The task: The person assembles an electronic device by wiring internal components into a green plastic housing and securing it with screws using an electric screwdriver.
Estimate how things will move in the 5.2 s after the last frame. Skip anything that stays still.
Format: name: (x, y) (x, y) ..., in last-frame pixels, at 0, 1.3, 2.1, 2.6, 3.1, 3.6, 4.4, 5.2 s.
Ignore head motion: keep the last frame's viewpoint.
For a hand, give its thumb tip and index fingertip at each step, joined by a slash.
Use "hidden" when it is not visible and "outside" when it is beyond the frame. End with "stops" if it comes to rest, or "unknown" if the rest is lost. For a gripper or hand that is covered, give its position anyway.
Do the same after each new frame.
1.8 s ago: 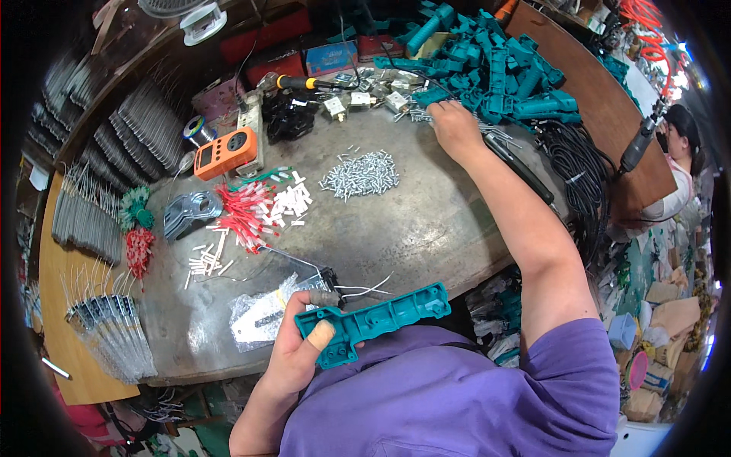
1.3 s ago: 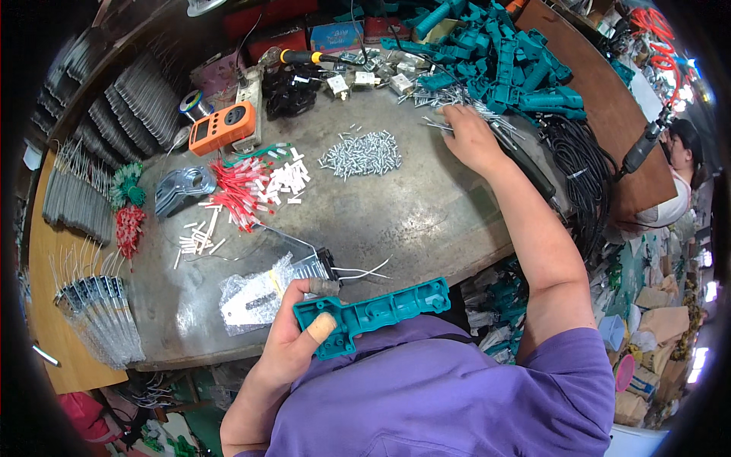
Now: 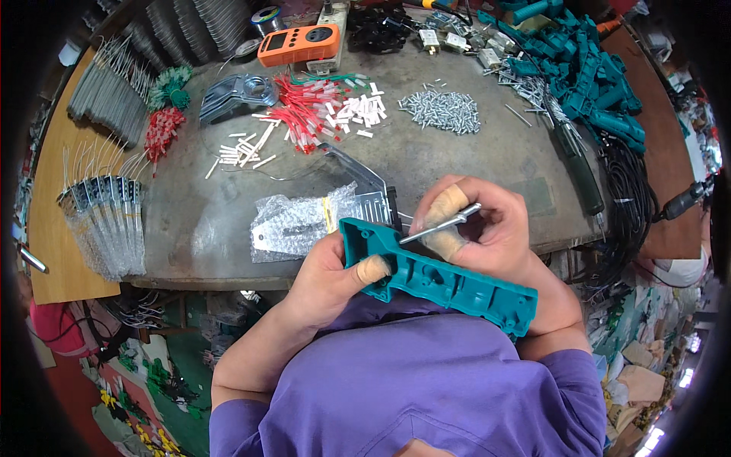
teal plastic handle housing: (436, 280) (431, 202) (402, 130) (453, 193) (453, 199) (455, 199) (446, 207) (446, 210)
bubble-wrapped metal heating plate with stand: (320, 223) (320, 223) (320, 223) (315, 225) (314, 233) (315, 232) (316, 234) (302, 237)
pair of long silver screws: (440, 225) hidden (375, 196) (390, 181) (402, 211) (405, 213) hidden hidden
left hand: (385, 259)/(392, 239) (369, 221)/(385, 210) (333, 194)/(365, 187) (410, 235)/(389, 142) (396, 248)/(396, 172) (395, 250)/(397, 174) (381, 257)/(380, 177) (385, 252)/(389, 188)
right hand: (425, 244)/(431, 226) (419, 231)/(428, 211) (532, 157)/(479, 154) (485, 230)/(464, 175) (486, 218)/(462, 187) (488, 215)/(463, 187) (475, 221)/(449, 198) (566, 175)/(581, 155)

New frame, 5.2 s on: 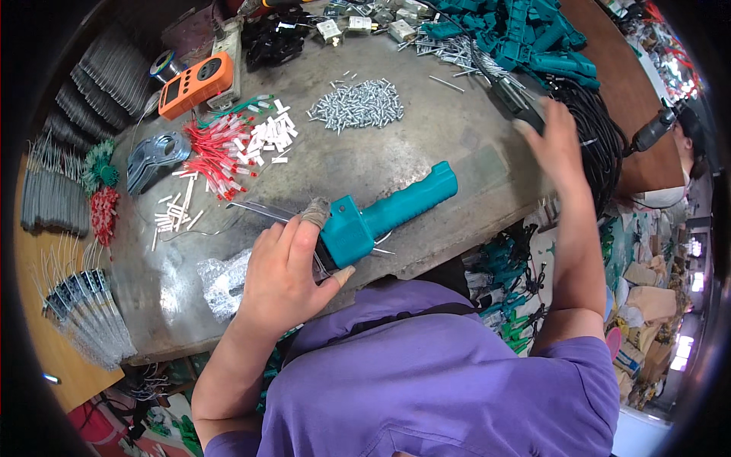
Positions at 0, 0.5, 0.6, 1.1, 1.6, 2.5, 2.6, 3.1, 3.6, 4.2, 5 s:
teal plastic handle housing: (388, 214) (381, 213) (383, 217) (381, 218) (380, 219) (384, 216) (382, 216) (387, 213) (365, 209) stops
dark green electric screwdriver: (525, 112) (514, 141) (494, 144) (479, 152) (480, 152) (498, 181) (497, 182) (548, 129) (521, 126) stops
green-wired indicator light: hidden hidden hidden hidden hidden hidden hidden hidden hidden (280, 75) (376, 254)
left hand: (340, 271)/(318, 212) (336, 276)/(315, 210) (337, 275)/(317, 209) (338, 275)/(319, 213) (337, 277)/(316, 209) (339, 274)/(316, 208) (340, 273)/(316, 205) (291, 274)/(250, 229) (294, 293)/(258, 258) (233, 214)/(220, 182) (235, 187)/(219, 162)
right hand: (518, 134)/(530, 109) (550, 123)/(522, 98) (532, 119)/(506, 104) (518, 122)/(493, 118) (517, 122)/(494, 120) (540, 155)/(512, 147) (537, 156)/(511, 148) (556, 108)/(529, 116) (444, 96)/(438, 77) (304, 73)/(300, 68) (365, 257)/(342, 245)

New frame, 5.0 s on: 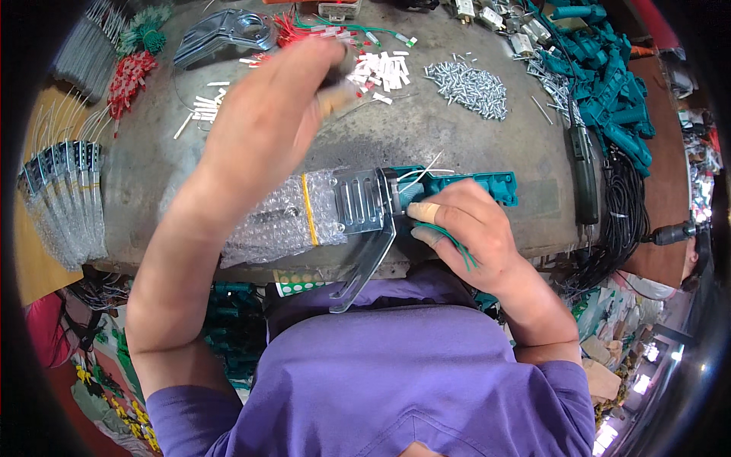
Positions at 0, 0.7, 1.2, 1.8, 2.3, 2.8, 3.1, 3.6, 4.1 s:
teal plastic handle housing: (455, 191) (455, 191) (455, 191) (455, 191) (450, 189) (449, 191) (460, 192) (453, 177) (522, 161)
bubble-wrapped metal heating plate with stand: (303, 211) (306, 211) (311, 208) (298, 219) (313, 209) (303, 209) (304, 211) (300, 208) (369, 219)
green-wired indicator light: (445, 236) (460, 264) (449, 241) (419, 174) (442, 226) (426, 227) (452, 238) (441, 231) (510, 205)
red-wired indicator light: (346, 48) (354, 170) (340, 172) (413, 180) (454, 220) (451, 233) (467, 234) (451, 216) (537, 210)
left hand: (332, 102)/(339, 64) (337, 178)/(332, 148) (332, 180)/(326, 147) (374, 188)/(378, 144) (344, 218)/(331, 151) (353, 231)/(348, 163) (363, 234)/(359, 172) (347, 225)/(355, 162) (416, 242)/(398, 173)
right hand: (427, 235)/(419, 215) (439, 243)/(434, 235) (435, 228)/(433, 219) (469, 175)/(469, 163) (442, 223)/(437, 211) (438, 232)/(437, 222) (449, 229)/(443, 221) (443, 223)/(446, 214) (483, 214)/(482, 171)

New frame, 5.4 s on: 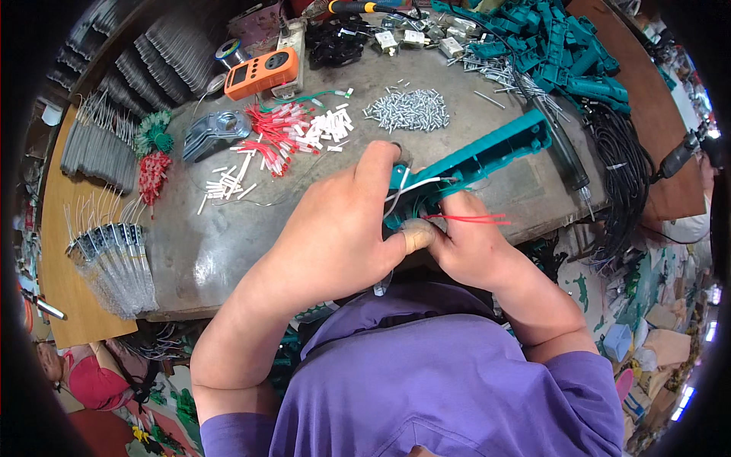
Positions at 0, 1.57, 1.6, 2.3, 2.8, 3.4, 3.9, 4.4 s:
teal plastic handle housing: (463, 163) (442, 181) stops
green-wired indicator light: (428, 208) hidden hidden (403, 253) hidden hidden hidden hidden
red-wired indicator light: (463, 218) (444, 216) (438, 205) (435, 204) (412, 177) (417, 179) (430, 177) (432, 181)
left hand: (422, 240)/(392, 160) (404, 211)/(406, 158) (403, 209)/(401, 154) (391, 193)/(395, 151) (394, 198)/(360, 154) (398, 200)/(372, 162) (407, 221)/(385, 178) (416, 220)/(400, 188)
right hand: (413, 225)/(414, 195) (434, 231)/(435, 221) (432, 230)/(433, 219) (417, 246)/(416, 237) (406, 210)/(407, 203) (401, 217)/(400, 215) (437, 216)/(434, 196) (434, 220)/(430, 204)

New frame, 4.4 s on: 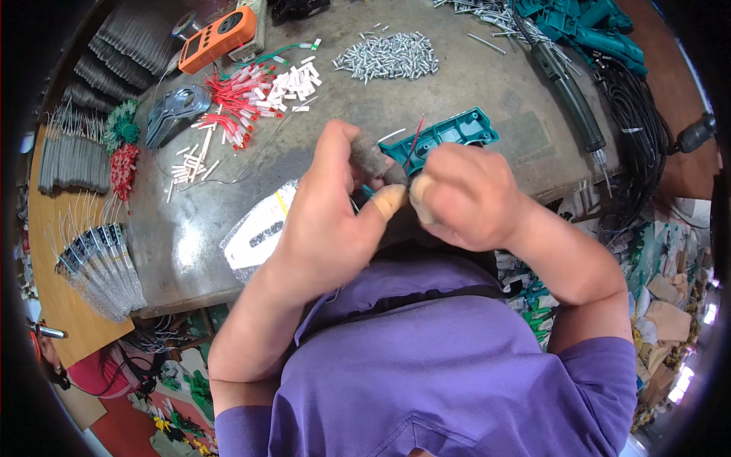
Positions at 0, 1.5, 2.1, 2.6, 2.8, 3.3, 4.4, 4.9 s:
red-wired indicator light: (415, 139) (414, 151) (413, 146) (381, 129) (391, 127) (380, 132) (410, 131) (406, 131)
left hand: (397, 188)/(374, 151) (387, 200)/(359, 168) (370, 168)/(367, 131) (374, 151)/(334, 99) (369, 151)/(331, 100) (373, 160)/(346, 109) (382, 186)/(361, 124) (389, 191)/(379, 151)
right hand: (420, 188)/(414, 168) (435, 193)/(424, 176) (419, 186)/(420, 169) (393, 171)/(408, 113) (385, 171)/(403, 108) (383, 177)/(397, 112) (426, 187)/(420, 163) (416, 175)/(413, 168)

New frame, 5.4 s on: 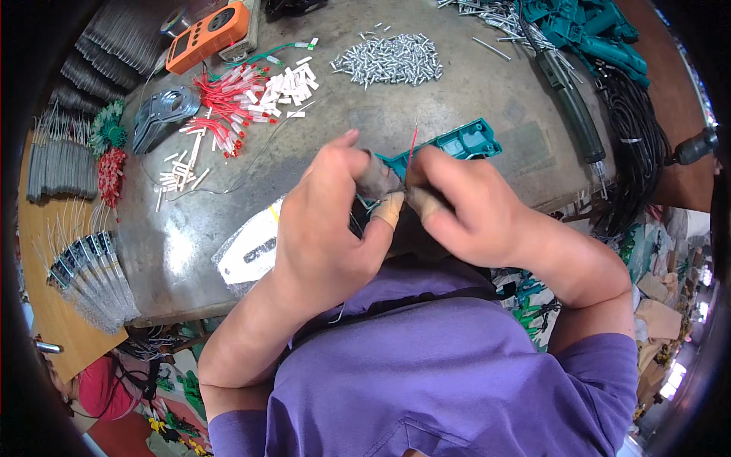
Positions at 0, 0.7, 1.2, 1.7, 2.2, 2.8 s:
teal plastic handle housing: (440, 150) (440, 150) (407, 165) (360, 169) (371, 170) (371, 170)
bubble-wrapped metal heating plate with stand: (280, 234) (280, 234) (297, 228) (245, 228) (239, 232) (239, 232)
green-wired indicator light: hidden hidden (346, 188) hidden hidden (321, 207)
red-wired indicator light: (411, 149) (394, 170) (383, 185) (322, 183) (330, 172) (330, 172)
bundled black power cord: hidden hidden hidden (651, 110) (655, 98) (613, 34)
left hand: (388, 199)/(370, 167) (383, 199)/(371, 176) (304, 251)/(276, 191) (265, 244)/(230, 191) (232, 255)/(180, 204) (501, 304)/(492, 245)
right hand: (419, 201)/(416, 170) (415, 204)/(408, 184) (637, 118)/(648, 109) (642, 115)/(650, 113) (652, 114)/(656, 106) (614, 55)/(600, 9)

